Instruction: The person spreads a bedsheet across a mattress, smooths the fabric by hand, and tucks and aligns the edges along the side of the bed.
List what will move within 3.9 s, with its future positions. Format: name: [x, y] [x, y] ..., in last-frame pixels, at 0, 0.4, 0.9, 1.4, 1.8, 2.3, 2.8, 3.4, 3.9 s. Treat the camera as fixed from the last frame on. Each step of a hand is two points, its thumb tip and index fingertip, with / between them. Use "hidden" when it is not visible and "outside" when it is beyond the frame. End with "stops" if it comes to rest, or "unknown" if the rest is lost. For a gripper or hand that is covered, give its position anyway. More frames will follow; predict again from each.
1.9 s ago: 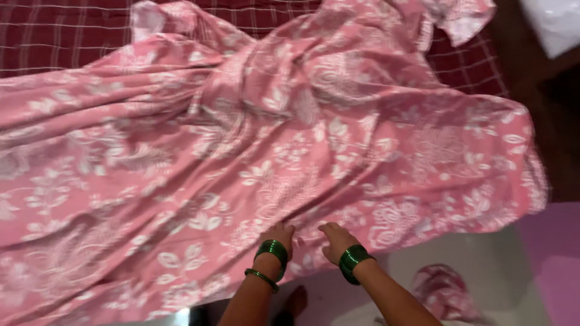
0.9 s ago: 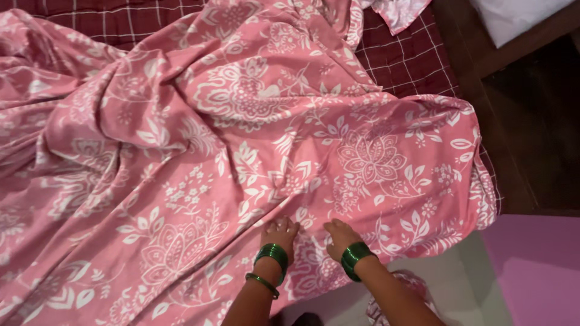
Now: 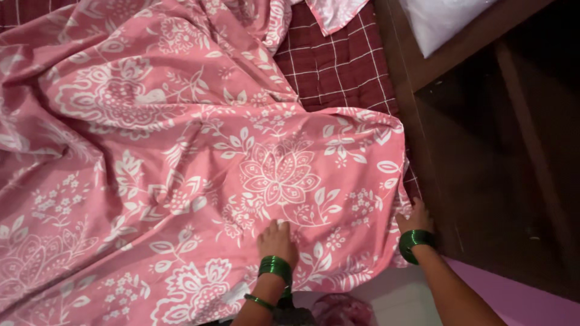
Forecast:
pink floral bedsheet: [186, 158] [192, 148] [177, 165] [179, 158] [198, 143] [193, 139] [221, 131] [208, 137] [210, 159]
left hand: [292, 240]/[286, 226] [351, 184]/[364, 192] [314, 184]/[319, 190] [331, 176]/[324, 170] [225, 133]/[200, 120] [212, 107]/[206, 99] [208, 55]/[201, 38] [279, 179]/[262, 161] [256, 229]/[232, 217]
right hand: [398, 214]/[415, 198] [360, 199]/[357, 178] [366, 175]/[364, 162] [427, 146]/[423, 138] [362, 83]/[358, 80] [320, 90]/[315, 84] outside [339, 141]/[335, 138] [289, 209]/[283, 189]

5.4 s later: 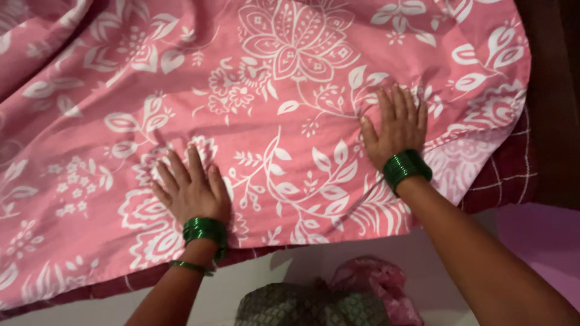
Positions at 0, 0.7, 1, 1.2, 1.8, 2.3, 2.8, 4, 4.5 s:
pink floral bedsheet: [236, 118] [236, 118] [236, 118] [236, 118] [236, 118] [236, 118] [162, 16] [201, 81] [187, 70]
left hand: [214, 165]/[190, 143] [215, 157]/[189, 134] [221, 143]/[196, 120] [227, 141]/[217, 130] [229, 148]/[212, 132] [207, 138]/[171, 110] [262, 110]/[221, 59] [369, 226]/[366, 218] [351, 217]/[359, 193]
right hand: [365, 118]/[384, 87] [369, 97]/[387, 59] [384, 70]/[402, 32] [384, 65]/[401, 27] [384, 72]/[399, 35] [382, 54]/[393, 15] [476, 58]/[479, 22] outside outside

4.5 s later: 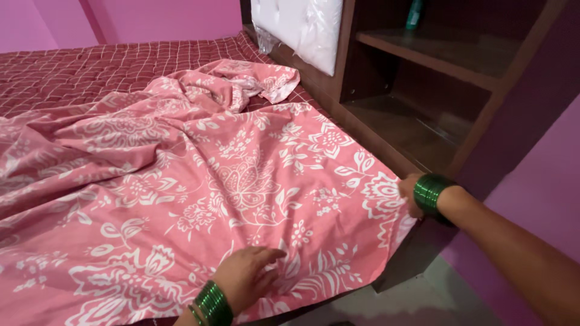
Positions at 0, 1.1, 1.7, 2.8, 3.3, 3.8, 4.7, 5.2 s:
pink floral bedsheet: [186, 181] [192, 180] [219, 171] [226, 172] [210, 171] [199, 174] [196, 174] [191, 179]
left hand: [278, 273]/[282, 256] [265, 244]/[268, 230] [293, 170]/[279, 154] [295, 163]/[271, 152] [372, 203]/[356, 175] [383, 223]/[380, 215] [396, 243]/[372, 192] [261, 299]/[270, 256]
right hand: [417, 208]/[407, 198] [355, 146]/[354, 143] [359, 135]/[359, 126] [348, 161]/[359, 151] [365, 174]/[374, 157] [389, 170]/[389, 163] [383, 167]/[389, 145] [396, 164]/[386, 158]

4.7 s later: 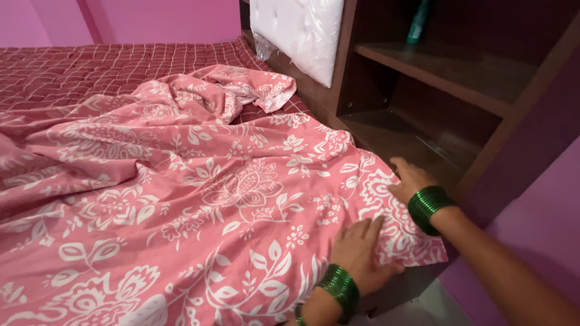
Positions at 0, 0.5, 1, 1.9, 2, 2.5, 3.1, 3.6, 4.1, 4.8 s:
pink floral bedsheet: [190, 186] [184, 194] [187, 197] [175, 209] [178, 206] [176, 202] [185, 202] [188, 197] [192, 197] [186, 200]
left hand: [403, 270]/[377, 213] outside/[268, 279] outside/[196, 303] [207, 268]/[209, 260] [209, 269]/[210, 262] [204, 304]/[217, 292] outside [291, 272]/[289, 255] [310, 258]/[301, 246] [296, 261]/[309, 228]
right hand: [386, 185]/[393, 162] [401, 184]/[390, 177] [395, 187]/[383, 181] [258, 275]/[244, 245] [281, 250]/[261, 236] [376, 221]/[364, 214] [392, 233]/[394, 230] [413, 248]/[397, 241] [408, 246]/[387, 216] [393, 198]/[378, 182]

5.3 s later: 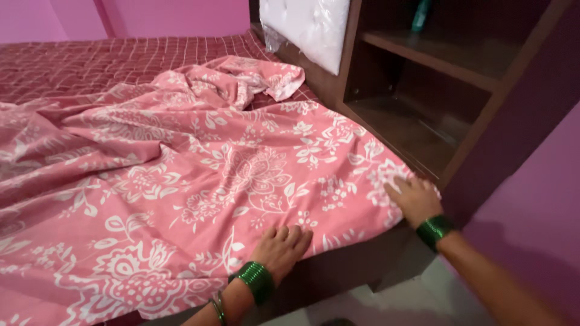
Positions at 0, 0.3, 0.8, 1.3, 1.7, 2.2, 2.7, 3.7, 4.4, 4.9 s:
pink floral bedsheet: [190, 177] [194, 174] [196, 171] [199, 170] [198, 163] [202, 157] [210, 150] [234, 139] [223, 130] [224, 131]
left hand: [292, 252]/[307, 227] [288, 265]/[310, 232] [300, 206]/[286, 186] [296, 192]/[283, 192] [304, 191]/[287, 176] [303, 192]/[285, 174] [296, 153]/[284, 147] [285, 119]/[281, 120] [294, 108]/[288, 103] [302, 105]/[299, 106]
right hand: [400, 194]/[387, 181] [404, 218]/[388, 194] [316, 199]/[311, 182] [323, 194]/[316, 185] [349, 173]/[351, 156] [300, 177]/[301, 162] [321, 144]/[322, 139] [327, 140]/[328, 130] [332, 150]/[330, 135] [333, 148]/[335, 136]

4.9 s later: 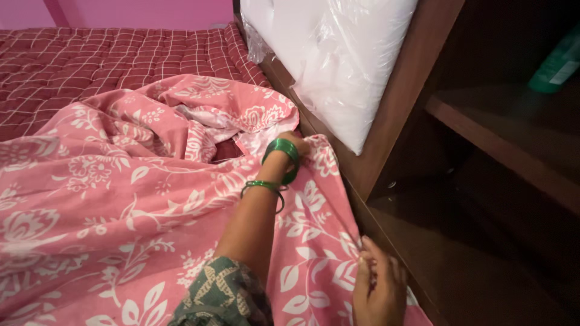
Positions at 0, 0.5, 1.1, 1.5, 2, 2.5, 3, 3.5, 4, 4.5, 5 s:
pink floral bedsheet: [163, 208] [166, 203] [170, 210] [160, 210] [162, 211] [170, 205] [176, 212] [156, 214] [153, 217] [151, 209] [151, 209]
left hand: [307, 146]/[301, 146] [316, 159]/[306, 140] [344, 233]/[351, 224] [347, 235]/[345, 225] [355, 249]/[358, 239] [364, 254]/[365, 251] [347, 253]/[358, 244] [341, 257]/[361, 230] [254, 266]/[228, 239] [257, 272]/[231, 243] [223, 228]/[205, 215]
right hand: [360, 264]/[364, 239] [341, 270]/[342, 243] [362, 269]/[356, 239] [354, 266]/[350, 241] [376, 300]/[386, 267] outside/[402, 277] [346, 313]/[375, 289] [351, 314]/[369, 289] [316, 296]/[329, 264] [318, 261]/[330, 228] [318, 267]/[329, 234]

